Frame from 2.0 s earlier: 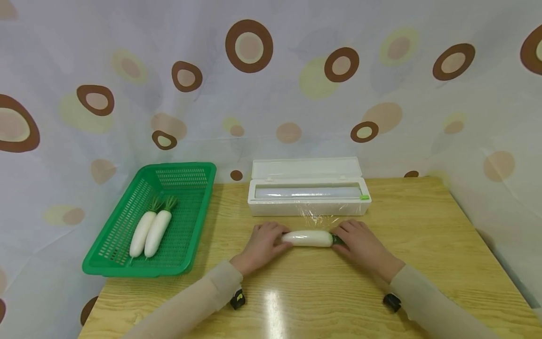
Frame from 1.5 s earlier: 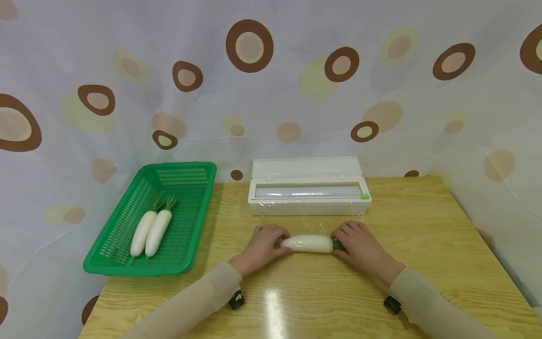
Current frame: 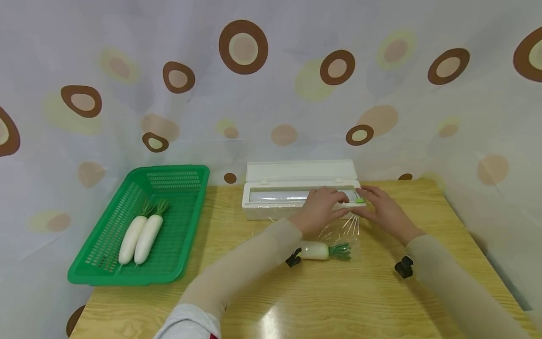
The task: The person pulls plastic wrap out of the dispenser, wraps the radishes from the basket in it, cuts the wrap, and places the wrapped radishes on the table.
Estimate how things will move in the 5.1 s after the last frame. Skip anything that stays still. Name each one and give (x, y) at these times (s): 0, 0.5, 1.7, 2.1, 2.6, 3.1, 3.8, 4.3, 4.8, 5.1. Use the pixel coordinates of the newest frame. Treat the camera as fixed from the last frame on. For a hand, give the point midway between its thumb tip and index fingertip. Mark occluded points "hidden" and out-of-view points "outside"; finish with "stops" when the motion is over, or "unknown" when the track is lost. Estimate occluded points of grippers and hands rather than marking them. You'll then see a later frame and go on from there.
white radish with green stem: (313, 250) (313, 250) (313, 250) (313, 250) (313, 250) (313, 250) (313, 250) (313, 250) (313, 250) (301, 253)
sheet of clear plastic wrap: (330, 234) (330, 234) (330, 234) (330, 234) (330, 234) (330, 234) (330, 234) (330, 234) (330, 234) (306, 236)
small green slide cutter: (360, 201) (361, 200) (357, 200) (344, 201) (304, 202) (261, 202) (248, 201) stops
left hand: (352, 205) (364, 199) (359, 200) (348, 200) (310, 200) (268, 200) (254, 201) (251, 201) (275, 209) (300, 239)
right hand: (358, 199) (357, 199) (358, 198) (358, 198) (358, 198) (357, 198) (357, 197) (364, 196) (348, 223) (332, 241)

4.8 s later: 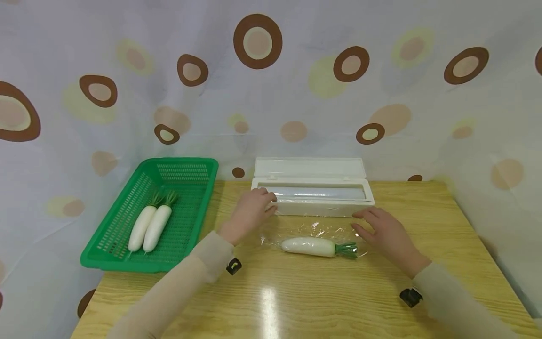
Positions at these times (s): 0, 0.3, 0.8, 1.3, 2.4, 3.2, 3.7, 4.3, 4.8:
white radish with green stem: (313, 247) (313, 246) (313, 245) (308, 248) (312, 273) (313, 259) (311, 253) (309, 245) (309, 241)
sheet of clear plastic wrap: (313, 233) (314, 232) (314, 229) (311, 232) (308, 250) (307, 245) stops
left hand: (282, 205) (306, 236) (307, 240) (301, 241) (302, 270) (302, 253) (299, 250) (298, 242) (296, 238)
right hand: (356, 221) (338, 239) (333, 245) (328, 250) (332, 272) (330, 253) (330, 252) (331, 245) (329, 238)

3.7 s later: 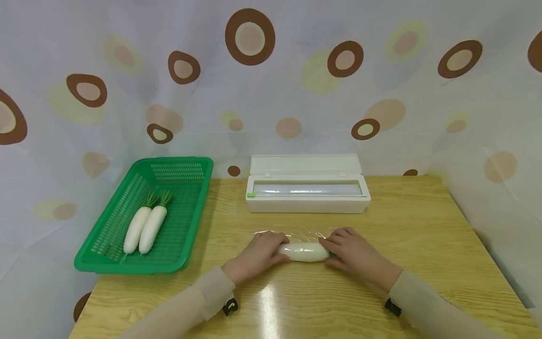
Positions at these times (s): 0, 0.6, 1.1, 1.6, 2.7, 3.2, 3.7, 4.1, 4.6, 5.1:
white radish with green stem: (307, 251) (305, 245) (305, 240) (306, 234) (307, 246) (307, 246) (307, 251) (308, 253) (307, 246) (307, 241)
sheet of clear plastic wrap: (304, 241) (304, 238) (305, 239) (306, 234) (307, 246) (307, 246) (307, 251) (308, 253) (307, 246) (307, 241)
left hand: (296, 247) (295, 239) (293, 236) (292, 230) (290, 242) (289, 241) (289, 250) (289, 252) (290, 241) (289, 237)
right hand: (327, 248) (328, 242) (326, 235) (326, 233) (329, 242) (330, 245) (330, 250) (330, 249) (330, 242) (328, 238)

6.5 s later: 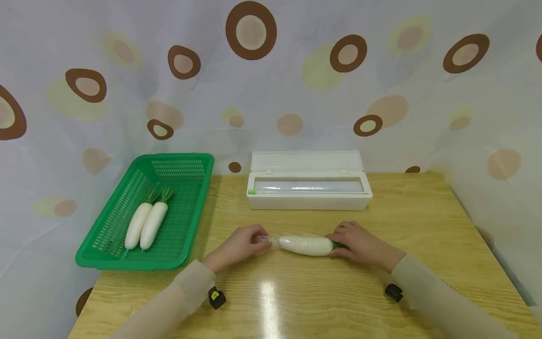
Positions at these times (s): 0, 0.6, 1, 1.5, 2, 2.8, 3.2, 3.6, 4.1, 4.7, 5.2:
left hand: (276, 239) (287, 238) (293, 235) (295, 234) (297, 236) (298, 237) (299, 238) (298, 238) (298, 238) (296, 233) (294, 234)
right hand: (331, 243) (331, 243) (330, 243) (331, 243) (330, 241) (328, 243) (328, 240) (351, 241) stops

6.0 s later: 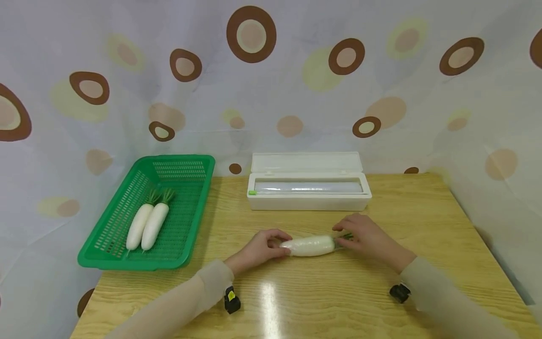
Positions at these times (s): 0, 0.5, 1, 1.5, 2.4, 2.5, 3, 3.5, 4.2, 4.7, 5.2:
white radish with green stem: (313, 246) (307, 250) (321, 263) (329, 269) (341, 267) (341, 267) (343, 266) (362, 248) (432, 198) (433, 203) (433, 205)
sheet of clear plastic wrap: (313, 246) (307, 250) (321, 263) (329, 269) (341, 267) (341, 267) (343, 266) (362, 248) (432, 198) (433, 203) (433, 205)
left hand: (297, 243) (299, 244) (294, 234) (293, 237) (292, 237) (293, 236) (290, 234) (290, 234) (286, 233) stops
right hand: (338, 233) (318, 244) (327, 248) (335, 257) (351, 256) (349, 258) (345, 257) (366, 238) (436, 192) (436, 196) (436, 197)

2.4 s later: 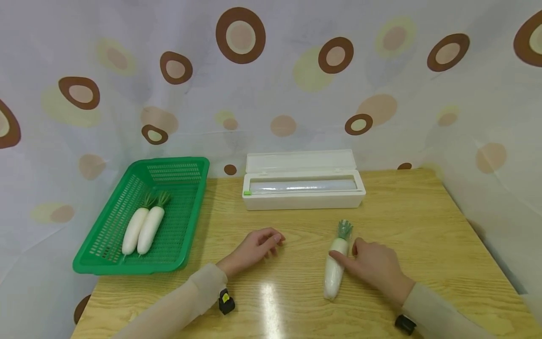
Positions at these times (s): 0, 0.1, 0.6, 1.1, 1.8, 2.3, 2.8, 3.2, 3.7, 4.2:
white radish with green stem: (336, 264) (337, 264) (338, 263) (357, 245) (424, 193) (426, 198) stops
sheet of clear plastic wrap: (336, 264) (337, 264) (338, 263) (357, 245) (424, 193) (426, 198) stops
left hand: (288, 236) (289, 235) (286, 233) (285, 233) (282, 233) (279, 232) (280, 233) (277, 227) (267, 201) (265, 192)
right hand: (346, 253) (345, 255) (341, 254) (361, 235) (428, 187) (429, 191) (429, 192) (425, 185) (379, 188) (354, 188)

